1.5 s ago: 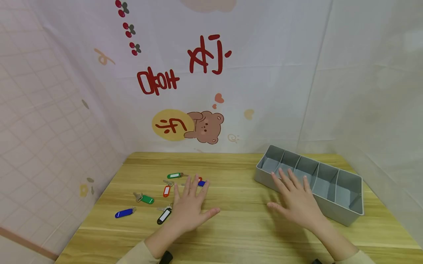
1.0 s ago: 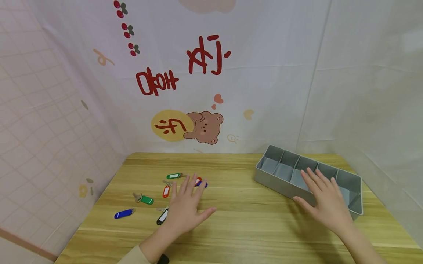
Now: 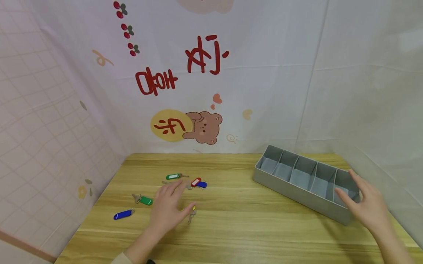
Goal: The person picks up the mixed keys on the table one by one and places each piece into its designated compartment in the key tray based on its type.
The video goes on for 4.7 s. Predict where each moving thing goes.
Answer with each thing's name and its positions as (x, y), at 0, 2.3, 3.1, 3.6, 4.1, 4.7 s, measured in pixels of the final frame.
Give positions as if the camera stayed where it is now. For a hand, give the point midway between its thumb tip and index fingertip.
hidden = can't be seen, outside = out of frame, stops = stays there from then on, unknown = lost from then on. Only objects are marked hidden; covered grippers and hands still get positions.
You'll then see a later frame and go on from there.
gray divided key tray: (306, 183) (303, 182) (288, 187) (278, 191) (266, 193) (258, 196)
left hand: (192, 193) (144, 185) (143, 183) (140, 186) (141, 189) (140, 194)
right hand: (347, 180) (356, 189) unknown

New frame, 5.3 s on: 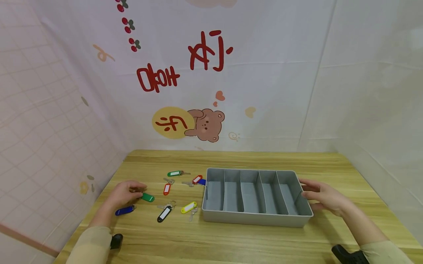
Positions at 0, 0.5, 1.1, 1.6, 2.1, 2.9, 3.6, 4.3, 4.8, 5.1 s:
key with green tag: (147, 197) (147, 197) (149, 196) (152, 191) (150, 191) (161, 186) (177, 183) (194, 178) (208, 178) (218, 179)
left hand: (143, 193) (142, 194) (142, 195) (144, 192) (148, 186) (158, 180) (173, 177) (190, 171) (206, 171) (216, 171)

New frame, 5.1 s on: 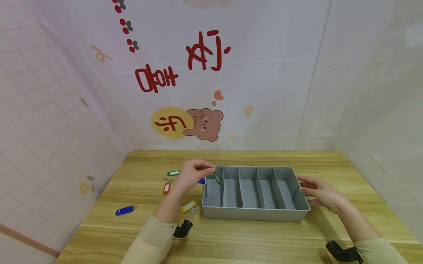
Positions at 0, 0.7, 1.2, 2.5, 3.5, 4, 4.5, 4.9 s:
key with green tag: (217, 177) (240, 182) (258, 186) (290, 186) (292, 184) (289, 186) (283, 189) (283, 189)
left hand: (215, 170) (238, 173) (258, 178) (290, 176) (289, 173) (291, 174) (289, 171) (290, 170)

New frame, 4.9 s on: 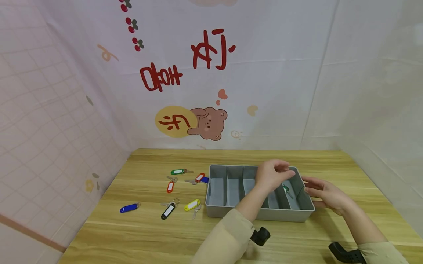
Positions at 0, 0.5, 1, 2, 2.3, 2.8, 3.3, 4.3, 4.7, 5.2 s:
left hand: (294, 170) (292, 173) (283, 176) (249, 168) (237, 164) (221, 161) (211, 158) (194, 159) (190, 160) (187, 161)

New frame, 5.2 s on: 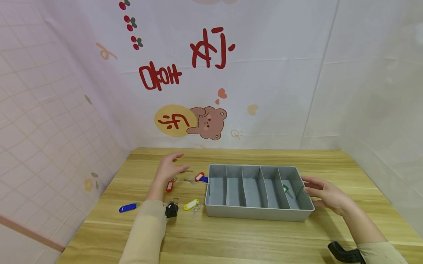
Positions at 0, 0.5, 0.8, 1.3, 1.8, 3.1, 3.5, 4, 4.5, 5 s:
key with green tag: (177, 171) (177, 171) (177, 171) (177, 171) (182, 169) (185, 170) (187, 169) (189, 169) (191, 162) (196, 155)
left hand: (186, 160) (185, 165) (184, 166) (184, 170) (184, 172) (184, 170) (185, 167) (187, 161) (189, 154) (193, 149)

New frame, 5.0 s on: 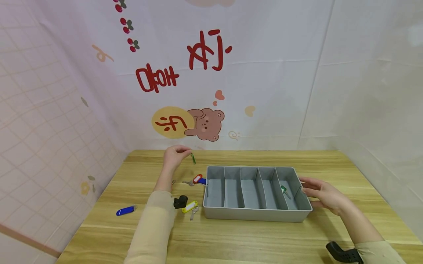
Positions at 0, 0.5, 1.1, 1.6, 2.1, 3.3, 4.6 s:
key with green tag: (193, 158) (197, 156) (204, 154) (212, 155) (222, 155) (250, 167) (283, 187)
left hand: (191, 151) (195, 148) (201, 145) (210, 145) (220, 146) (250, 157) (287, 179)

